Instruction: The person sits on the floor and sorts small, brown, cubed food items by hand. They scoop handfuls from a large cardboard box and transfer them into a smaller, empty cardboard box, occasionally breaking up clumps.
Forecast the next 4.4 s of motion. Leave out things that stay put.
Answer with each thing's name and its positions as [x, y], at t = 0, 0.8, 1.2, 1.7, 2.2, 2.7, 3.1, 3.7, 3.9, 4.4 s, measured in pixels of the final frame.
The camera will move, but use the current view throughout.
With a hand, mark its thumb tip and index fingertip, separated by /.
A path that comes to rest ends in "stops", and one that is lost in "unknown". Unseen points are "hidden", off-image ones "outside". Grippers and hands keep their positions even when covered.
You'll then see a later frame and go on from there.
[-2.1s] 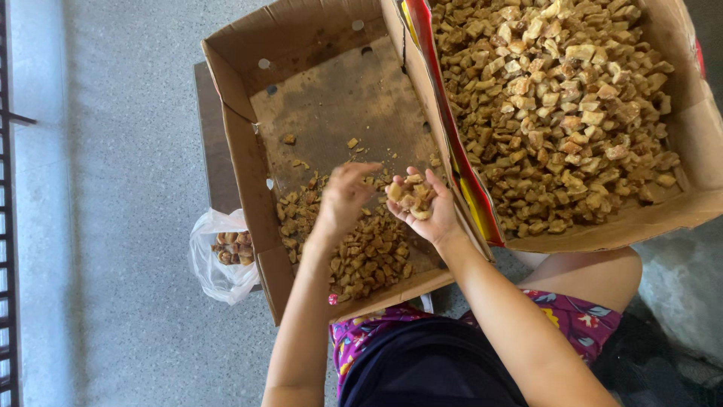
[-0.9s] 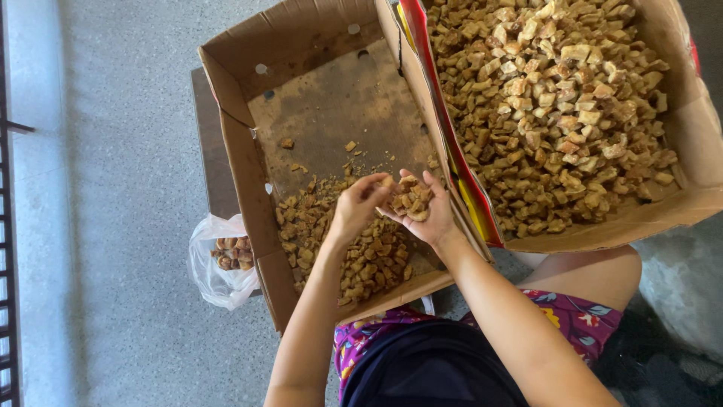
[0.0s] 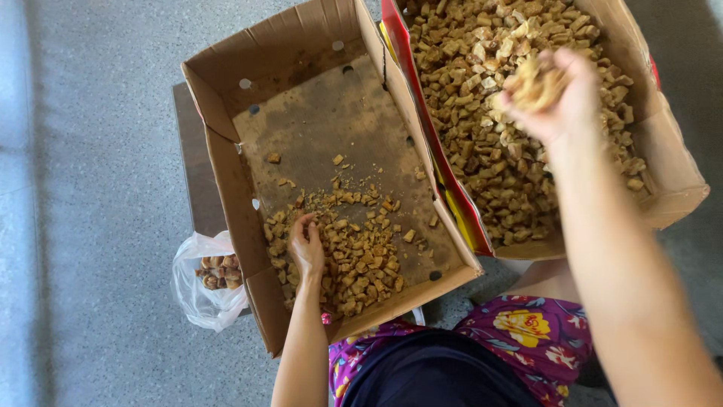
left hand: [310, 223]/[311, 217] [291, 208]/[288, 197] [305, 206]/[307, 200] [310, 216]/[311, 209] [312, 212]/[314, 201] [318, 222]/[322, 216] [279, 177]/[283, 163] [327, 175]/[327, 169] [296, 198]/[292, 186] [291, 224]/[289, 206]
right hand: [546, 52]/[537, 55] [392, 198]/[393, 198] [399, 197]/[397, 197] [396, 200]/[392, 205] [388, 196]/[377, 206] [393, 192]/[376, 201] [391, 195]/[383, 203] [390, 193]/[376, 200] [389, 193]/[376, 201] [394, 193]/[385, 197]

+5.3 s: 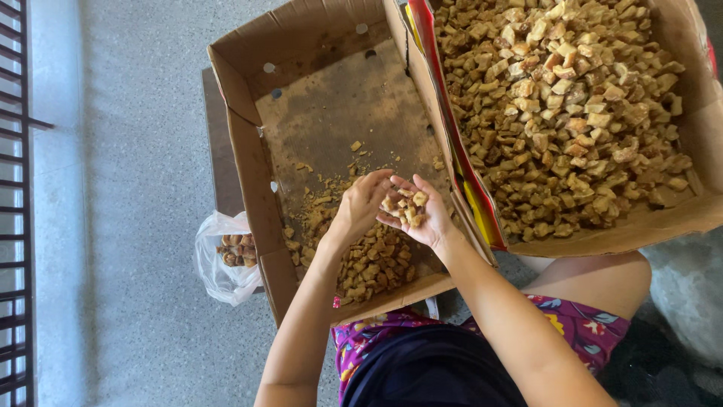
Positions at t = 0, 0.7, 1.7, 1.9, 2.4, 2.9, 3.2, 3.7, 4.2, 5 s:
handful of brown food cubes: [407, 206] [412, 202] [423, 197] stops
left hand: [387, 181]/[390, 169] [406, 222]/[391, 217] [306, 237]/[302, 235] [305, 243]/[300, 232] [315, 225]/[313, 204] [319, 268]/[323, 234] [331, 245]/[304, 210] [332, 271]/[324, 259] [348, 287]/[333, 271] [369, 281]/[351, 261]
right hand: [417, 176]/[395, 181] [423, 179]/[399, 176] [434, 173]/[419, 173] [434, 172]/[420, 173] [437, 173]/[424, 174] [436, 172]/[424, 172] stops

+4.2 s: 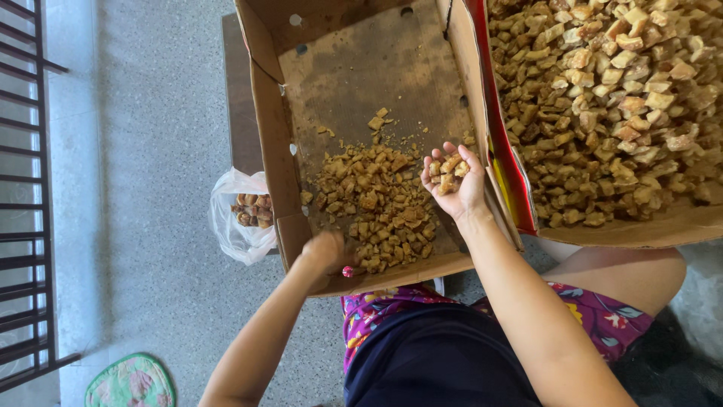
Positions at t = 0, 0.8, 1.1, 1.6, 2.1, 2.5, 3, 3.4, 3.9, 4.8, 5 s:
left hand: [358, 259]/[342, 242] [378, 254]/[361, 233] [368, 209]/[359, 199] [367, 245]/[378, 237] [402, 245]/[418, 243] [415, 248]/[439, 252] [315, 190]/[309, 172] [330, 196]/[311, 171] [327, 250]/[324, 246] [373, 227]/[360, 208] [369, 226]/[361, 210]

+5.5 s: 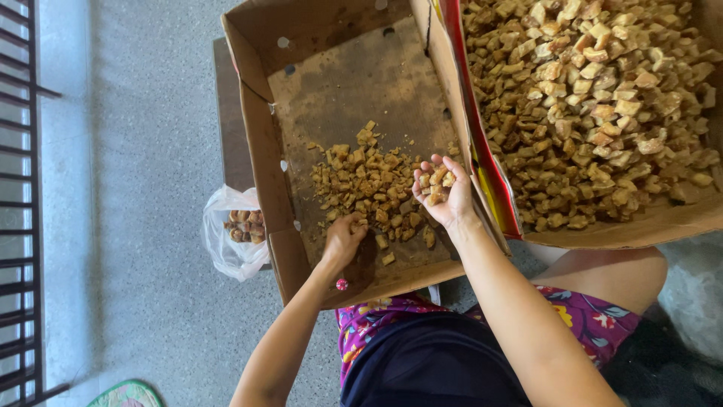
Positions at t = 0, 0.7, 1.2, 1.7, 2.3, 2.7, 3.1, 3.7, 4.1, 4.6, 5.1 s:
handful of brown food cubes: [436, 183] [404, 198] [408, 199] [405, 191] [406, 193] [402, 200] [404, 201] [418, 191] [423, 180] [426, 179] [476, 148]
left hand: [367, 226]/[360, 217] [387, 189]/[383, 184] [386, 176]/[384, 179] [381, 167]/[396, 183] [377, 163]/[392, 166] [389, 178]/[382, 182] [389, 177]/[386, 180] [386, 178]/[399, 178] [386, 161]/[398, 160] [356, 160]/[370, 152] [361, 203]/[358, 195]
right hand: [443, 159]/[434, 159] [396, 191]/[390, 181] [398, 187]/[392, 179] [390, 190]/[391, 180] [407, 177]/[398, 175] [389, 198]/[381, 190] [393, 192]/[384, 189] [418, 178]/[400, 171] [437, 161]/[416, 152] [445, 156]/[424, 147] [503, 114]/[483, 117]

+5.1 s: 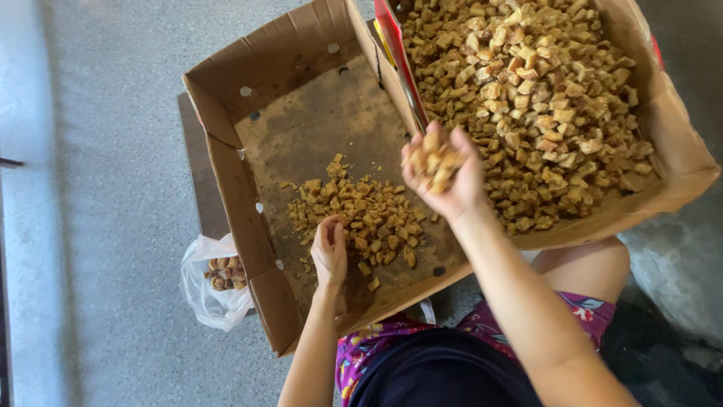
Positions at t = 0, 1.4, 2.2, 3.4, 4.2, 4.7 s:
handful of brown food cubes: hidden hidden [406, 198] [401, 178] [409, 175] [443, 161]
left hand: [339, 226]/[336, 219] [344, 213]/[341, 207] [388, 240]/[398, 217] [414, 247]/[409, 219] [349, 224]/[357, 214] [402, 219]/[403, 204]
right hand: [456, 129]/[438, 133] [402, 179]/[394, 184] [406, 176]/[396, 178] [404, 150]/[392, 157] [410, 147]/[399, 150] [449, 131]/[435, 132]

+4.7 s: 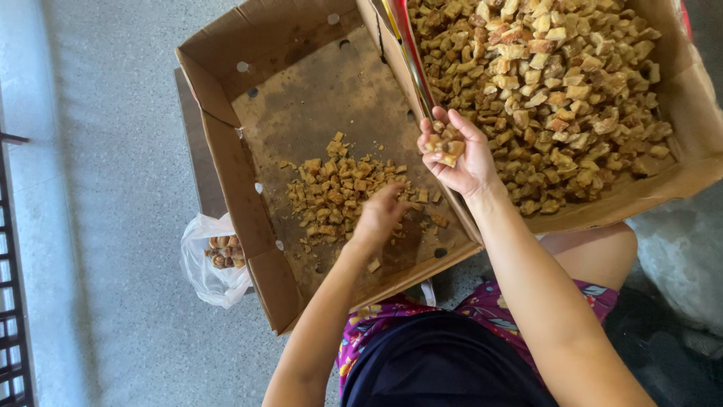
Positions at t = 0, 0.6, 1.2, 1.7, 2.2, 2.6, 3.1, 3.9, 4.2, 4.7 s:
handful of brown food cubes: [445, 145] [438, 152] [386, 190] [607, 45] hidden hidden hidden hidden hidden hidden
a few brown food cubes: hidden hidden hidden hidden [367, 176] [533, 96] hidden hidden hidden hidden
left hand: [403, 206]/[404, 189] [395, 198]/[397, 185] [338, 172]/[347, 144] [429, 227]/[444, 207] [382, 174]/[381, 170] [417, 219]/[434, 210] [386, 225]/[394, 220] [418, 219]/[415, 215] [333, 196]/[334, 185] [358, 188]/[362, 176]
right hand: [452, 113]/[437, 114] [445, 120]/[427, 121] [396, 156]/[381, 165] outside [408, 140]/[402, 139] [538, 67]/[539, 69] [482, 99]/[495, 77] [452, 148]/[451, 141] [444, 149]/[445, 140] [403, 199]/[394, 179]

